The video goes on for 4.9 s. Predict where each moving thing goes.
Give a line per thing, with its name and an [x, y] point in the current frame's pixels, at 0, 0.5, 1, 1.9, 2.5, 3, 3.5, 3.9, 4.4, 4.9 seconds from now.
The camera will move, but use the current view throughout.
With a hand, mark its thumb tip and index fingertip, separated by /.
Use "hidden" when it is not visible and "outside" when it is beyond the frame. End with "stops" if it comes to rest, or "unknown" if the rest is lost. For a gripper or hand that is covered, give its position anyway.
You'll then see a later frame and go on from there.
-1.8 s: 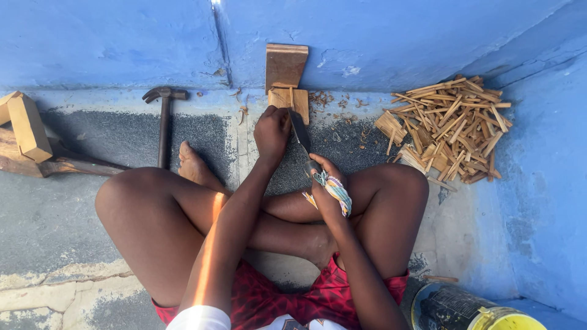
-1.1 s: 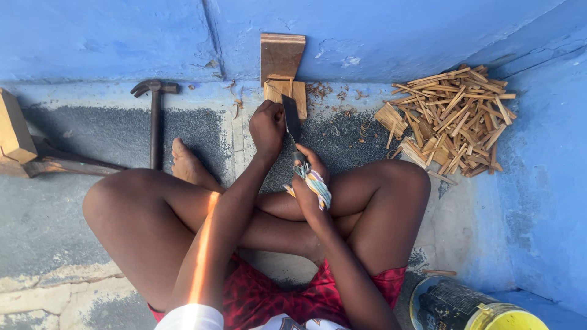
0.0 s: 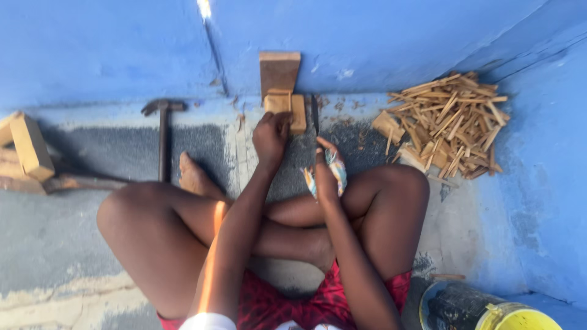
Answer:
wide-bladed chisel: [317, 134] [313, 136] [304, 145] [304, 147] [301, 149] [299, 140] [297, 140] [295, 131] [294, 132] [296, 144]
thin wooden stick: [290, 106] [289, 106] [290, 104] [288, 104] [289, 104] [289, 100] [290, 97] [289, 87] [287, 92] [290, 103]
right hand: [316, 148]/[316, 138] [313, 151]/[312, 139] [310, 163]/[305, 150] [309, 166]/[305, 152] [309, 168]/[305, 155] [302, 157]/[300, 144] [298, 158]/[296, 142] [300, 163]/[295, 141] [298, 155]/[294, 138] [297, 158]/[295, 146]

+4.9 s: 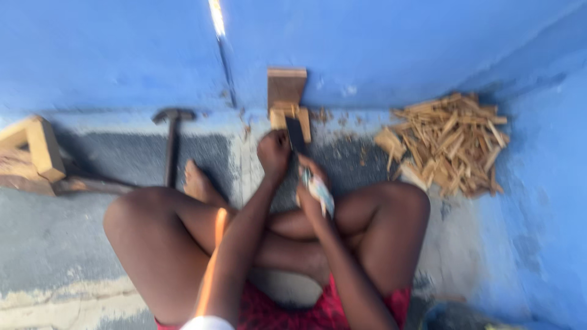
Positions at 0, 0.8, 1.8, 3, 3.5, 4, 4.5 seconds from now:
wide-bladed chisel: [300, 154] [326, 152] [305, 160] [305, 159] [300, 146] [301, 151] [300, 141]
thin wooden stick: [294, 114] [293, 116] [295, 115] [294, 114] [293, 108] [295, 110] [299, 101]
left hand: [287, 134]/[286, 129] [295, 133]/[294, 119] [290, 133]/[287, 127] [288, 131]/[287, 126] [289, 135]/[288, 132] stops
right hand: [301, 168]/[298, 156] [327, 165]/[331, 152] [309, 181]/[308, 164] [308, 178]/[305, 159] [304, 155]/[303, 155] [302, 159]/[300, 153] [303, 151]/[301, 148]

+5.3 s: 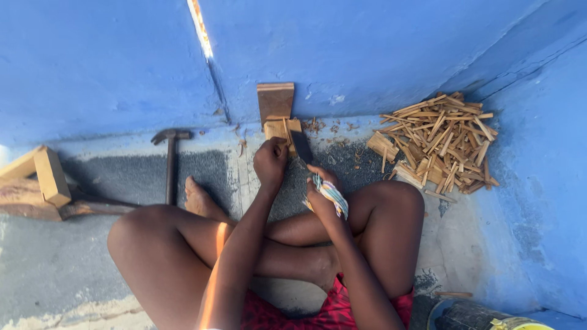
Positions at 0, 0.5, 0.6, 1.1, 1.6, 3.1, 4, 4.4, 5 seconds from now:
wide-bladed chisel: [307, 163] [299, 162] [296, 154] [299, 164] [314, 164] [299, 165] [333, 160] [308, 161] [312, 150]
thin wooden stick: [287, 133] [285, 125] [283, 118] [286, 125] [284, 130] [285, 125] [285, 131] [286, 132] [282, 107]
left hand: [286, 148]/[282, 141] [283, 143]/[280, 143] [285, 148]/[281, 148] [285, 144]/[275, 149] [285, 150]/[283, 138] [283, 145]/[279, 144] [285, 146]/[281, 146] [291, 144]/[279, 145] [285, 125]/[280, 126]
right hand: [309, 179]/[309, 167] [302, 179]/[297, 160] [302, 178]/[299, 160] [299, 180]/[298, 165] [316, 184]/[314, 167] [304, 185]/[300, 166] [332, 168]/[330, 158] [311, 174]/[307, 163] [320, 179]/[320, 158]

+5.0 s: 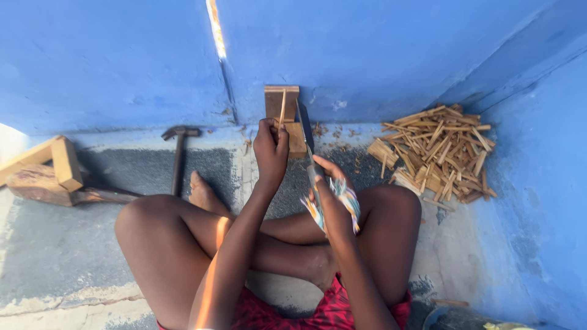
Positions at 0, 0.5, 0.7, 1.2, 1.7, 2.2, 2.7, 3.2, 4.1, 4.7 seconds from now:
wide-bladed chisel: [309, 150] [309, 178] [311, 183] [292, 150] [308, 161] [309, 171] [390, 129] [346, 201] [305, 176] [297, 171]
thin wooden stick: [283, 109] [280, 96] [299, 99] [258, 85] [291, 75] [288, 97] [351, 142] [337, 119] [289, 142] [289, 138]
left hand: [285, 127]/[280, 127] [264, 116]/[279, 129] [284, 122]/[296, 131] [256, 116]/[271, 118] [283, 117]/[302, 128] [285, 115]/[301, 120] [345, 153]/[339, 162] [326, 131]/[332, 158] [292, 155]/[294, 166] [294, 159]/[298, 166]
right hand: [316, 178]/[316, 158] [312, 224]/[319, 189] [315, 230]/[321, 197] [307, 199]/[303, 165] [310, 206]/[313, 177] [314, 216]/[315, 188] [376, 180]/[390, 151] [348, 245]/[352, 217] [308, 196]/[308, 181] [301, 195]/[300, 176]

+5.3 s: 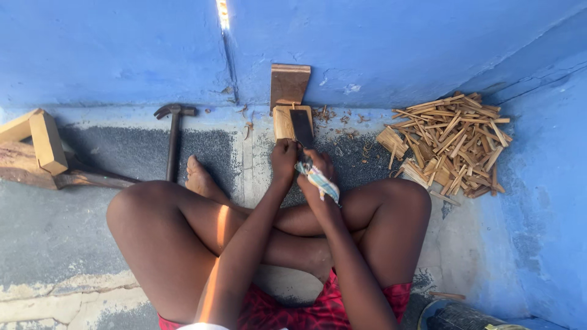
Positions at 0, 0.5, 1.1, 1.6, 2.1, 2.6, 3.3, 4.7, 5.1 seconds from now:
left hand: [293, 140]/[296, 144] [295, 137]/[281, 129] [294, 133]/[281, 131] [293, 130]/[281, 130] [292, 128]/[283, 128] [292, 131]/[282, 132] [293, 131]/[294, 125] [295, 129]/[286, 127] [294, 131]/[289, 127]

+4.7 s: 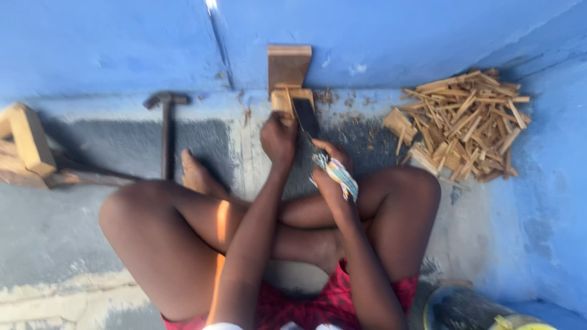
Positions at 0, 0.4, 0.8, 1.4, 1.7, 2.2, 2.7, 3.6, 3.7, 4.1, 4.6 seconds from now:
wide-bladed chisel: [312, 136] [309, 136] [308, 136] [305, 133] [304, 131] [307, 132] [306, 132] [354, 132] [347, 143] [329, 145] [326, 151]
thin wooden stick: [291, 103] [295, 98] [295, 97] hidden hidden hidden hidden [324, 98] [374, 105] outside hidden
left hand: [294, 122]/[285, 119] [294, 124]/[288, 119] [294, 124]/[288, 121] [294, 128]/[289, 125] [296, 125]/[290, 122] [297, 126]/[291, 123] [296, 123]/[291, 121] [318, 123]/[319, 119] [352, 134]/[360, 126] outside/[568, 316] [509, 265]/[508, 263]
right hand: [318, 163]/[314, 145] [316, 160]/[312, 141] [313, 160]/[309, 140] [308, 160]/[307, 140] [306, 159]/[306, 140] [312, 155]/[310, 135] [309, 162]/[308, 138] [350, 153]/[351, 139] [343, 156]/[343, 142] [328, 162]/[331, 145] [327, 164]/[329, 143]

